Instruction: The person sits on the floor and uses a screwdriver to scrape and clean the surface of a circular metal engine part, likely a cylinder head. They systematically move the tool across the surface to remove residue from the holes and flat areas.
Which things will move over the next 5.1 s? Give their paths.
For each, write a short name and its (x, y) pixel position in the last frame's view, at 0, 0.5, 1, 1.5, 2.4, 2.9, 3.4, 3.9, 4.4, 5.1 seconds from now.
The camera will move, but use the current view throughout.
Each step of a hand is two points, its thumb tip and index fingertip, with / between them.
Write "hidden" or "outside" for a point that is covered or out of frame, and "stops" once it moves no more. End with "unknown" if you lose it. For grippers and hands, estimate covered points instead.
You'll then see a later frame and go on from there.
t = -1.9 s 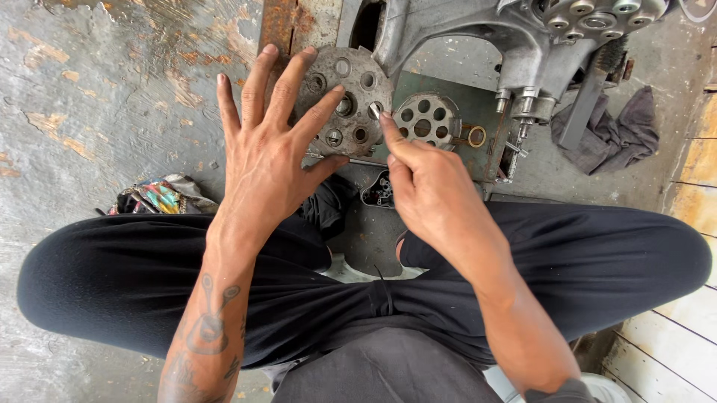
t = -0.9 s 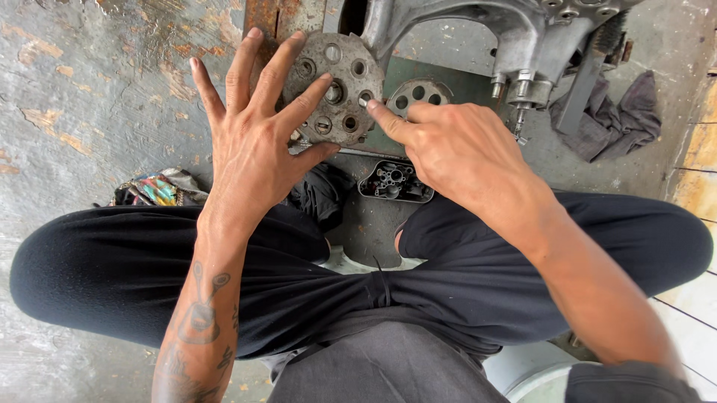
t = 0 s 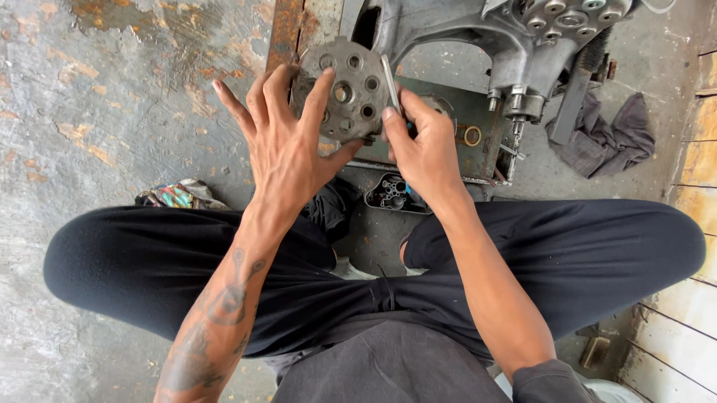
screwdriver with blue and black handle: (404, 125) (412, 141) (407, 141) (402, 131) (409, 130) (416, 120) (405, 141) (420, 118) (401, 138) (415, 132)
left hand: (355, 145)/(328, 71) (350, 158)/(319, 61) (342, 154)/(324, 69) (340, 153)/(325, 77) (343, 152)/(325, 81) (343, 152)/(326, 77) (342, 151)/(326, 78) (342, 150)/(325, 78) (344, 148)/(328, 65) (363, 173)/(328, 68)
right hand: (388, 111)/(381, 81) (398, 129)/(400, 85) (391, 130)/(380, 99) (388, 119)/(377, 90) (396, 121)/(377, 94) (411, 114)/(379, 89) (388, 113)/(380, 90) (409, 118)/(377, 86) (386, 121)/(389, 115) (403, 105)/(414, 86)

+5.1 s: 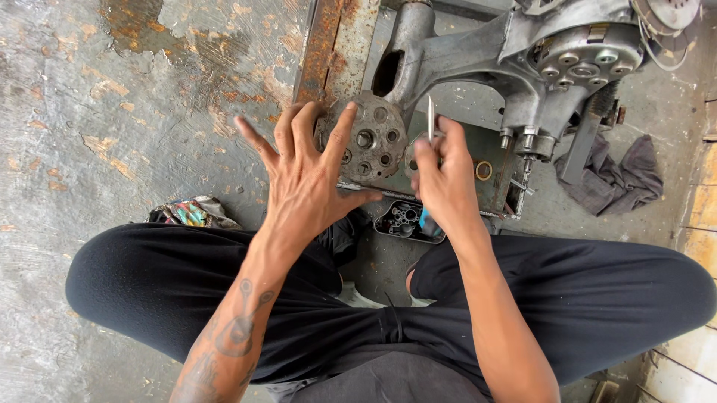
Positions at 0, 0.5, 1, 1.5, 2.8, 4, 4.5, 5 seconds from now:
screwdriver with blue and black handle: (430, 166) (410, 168) (404, 171) (420, 150) (414, 156) (410, 163) (403, 214) (414, 187)
left hand: (377, 203)/(352, 105) (356, 186)/(351, 120) (353, 188)/(352, 121) (352, 188)/(351, 121) (355, 190)/(352, 122) (364, 195)/(353, 119) (366, 162)/(372, 157) (354, 137)/(346, 91)
right hand: (420, 141)/(430, 122) (397, 158)/(385, 126) (394, 143)/(381, 119) (411, 138)/(379, 116) (401, 140)/(389, 151) (392, 143)/(381, 111) (382, 228)/(382, 194) (414, 192)/(397, 141)

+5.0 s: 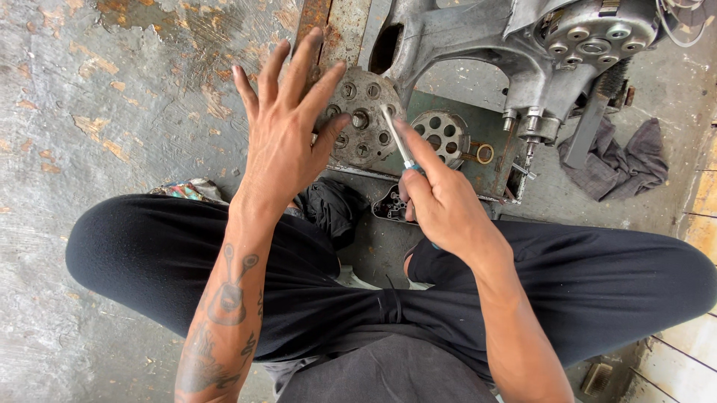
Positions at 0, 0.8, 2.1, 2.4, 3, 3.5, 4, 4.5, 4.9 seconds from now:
screwdriver with blue and black handle: (412, 169) (408, 154) (447, 104) (419, 159) (429, 133) (421, 147) (425, 125) (429, 123) (424, 117)
left hand: (350, 116)/(341, 66) (348, 122)/(340, 72) (348, 121)/(338, 71) (360, 170)/(346, 75) (378, 171)/(351, 83) (348, 183)/(328, 81) (352, 183)/(334, 86) (357, 167)/(345, 82) (350, 171)/(340, 91)
right hand: (412, 174)/(395, 120) (388, 133)/(376, 107) (469, 108)/(397, 86) (398, 147)/(402, 143) (406, 123)/(404, 119) (397, 135)/(407, 126) (400, 114)/(404, 110) (404, 113)/(408, 108) (402, 107)/(408, 103)

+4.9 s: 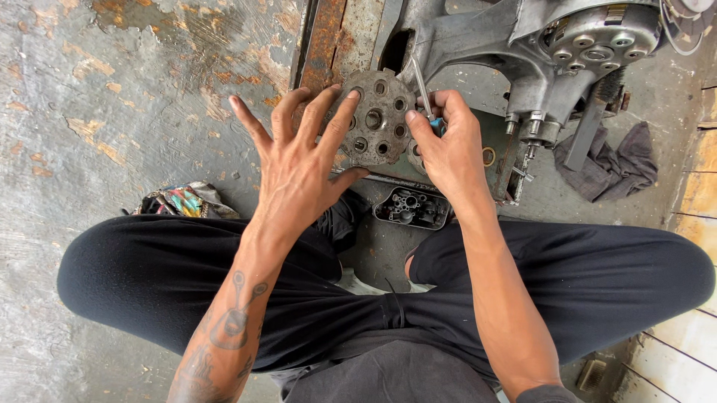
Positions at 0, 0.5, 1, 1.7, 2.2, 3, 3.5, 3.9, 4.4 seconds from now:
screwdriver with blue and black handle: (435, 122) (427, 153) (435, 122) (387, 172) (390, 165) (399, 152) (409, 150) (404, 146) (408, 132)
left hand: (360, 175)/(354, 96) (357, 174)/(347, 91) (371, 168)/(350, 89) (353, 153)/(337, 87) (356, 158)/(337, 89) (354, 163)/(338, 99) (354, 161)/(338, 99) (353, 161)/(339, 92) (354, 159)/(340, 92)
right hand: (413, 112)/(418, 108) (406, 137)/(414, 136) (414, 109)/(417, 89) (375, 153)/(364, 122) (375, 139)/(359, 123) (373, 115)/(360, 110) (377, 118)/(363, 112) (374, 121)/(356, 115) (376, 120)/(366, 115)

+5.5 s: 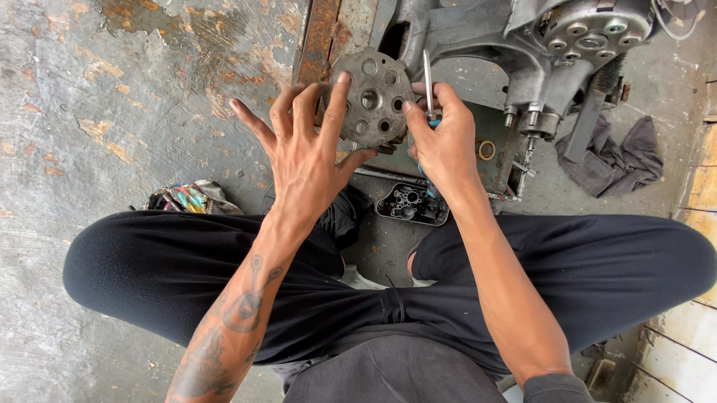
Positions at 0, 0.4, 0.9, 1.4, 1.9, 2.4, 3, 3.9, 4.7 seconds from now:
screwdriver with blue and black handle: (432, 121) (433, 118) (387, 176) (387, 173) (386, 177) (405, 139) (414, 82) (403, 151) (436, 123)
left hand: (370, 156)/(342, 79) (357, 153)/(328, 65) (349, 146)/(338, 78) (346, 149)/(339, 81) (330, 136)/(338, 81) (331, 127)/(339, 83) (333, 130)/(341, 83) (337, 145)/(339, 80) (370, 153)/(352, 74)
right hand: (408, 102)/(409, 96) (406, 99)/(421, 79) (371, 153)/(363, 135) (372, 145)/(362, 132) (367, 142)/(365, 135) (377, 127)/(369, 121) (396, 96)/(380, 121) (376, 130)/(372, 121) (413, 102)/(410, 81)

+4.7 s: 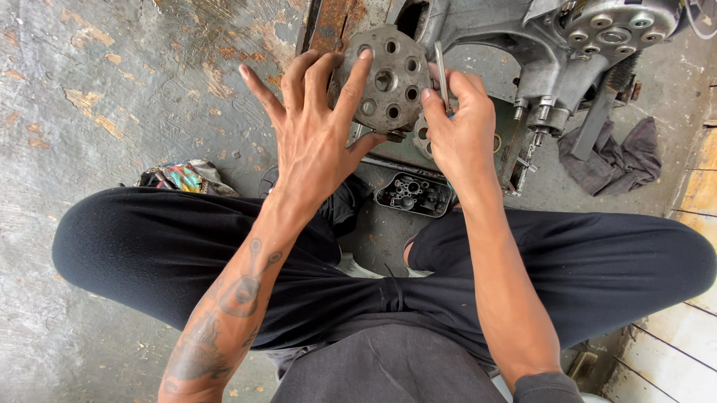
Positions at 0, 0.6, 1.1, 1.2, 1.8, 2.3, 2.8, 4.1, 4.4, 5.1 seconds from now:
screwdriver with blue and black handle: (449, 113) (437, 130) (445, 119) (442, 121) (449, 98) (445, 113) (431, 179) (450, 120) (446, 129) (432, 148)
left hand: (379, 141)/(367, 56) (368, 127)/(351, 39) (369, 136)/(345, 28) (367, 132)/(350, 31) (384, 138)/(359, 44) (373, 134)/(360, 41) (378, 131)/(357, 54) (371, 130)/(360, 55) stops
right hand: (427, 89)/(425, 67) (416, 110)/(424, 95) (423, 95)/(422, 81) (419, 97)/(423, 87) (429, 73)/(425, 51) (422, 91)/(423, 76) (414, 155)/(412, 127) (416, 115)/(407, 117) (411, 122)/(403, 122) (410, 127)/(405, 123)

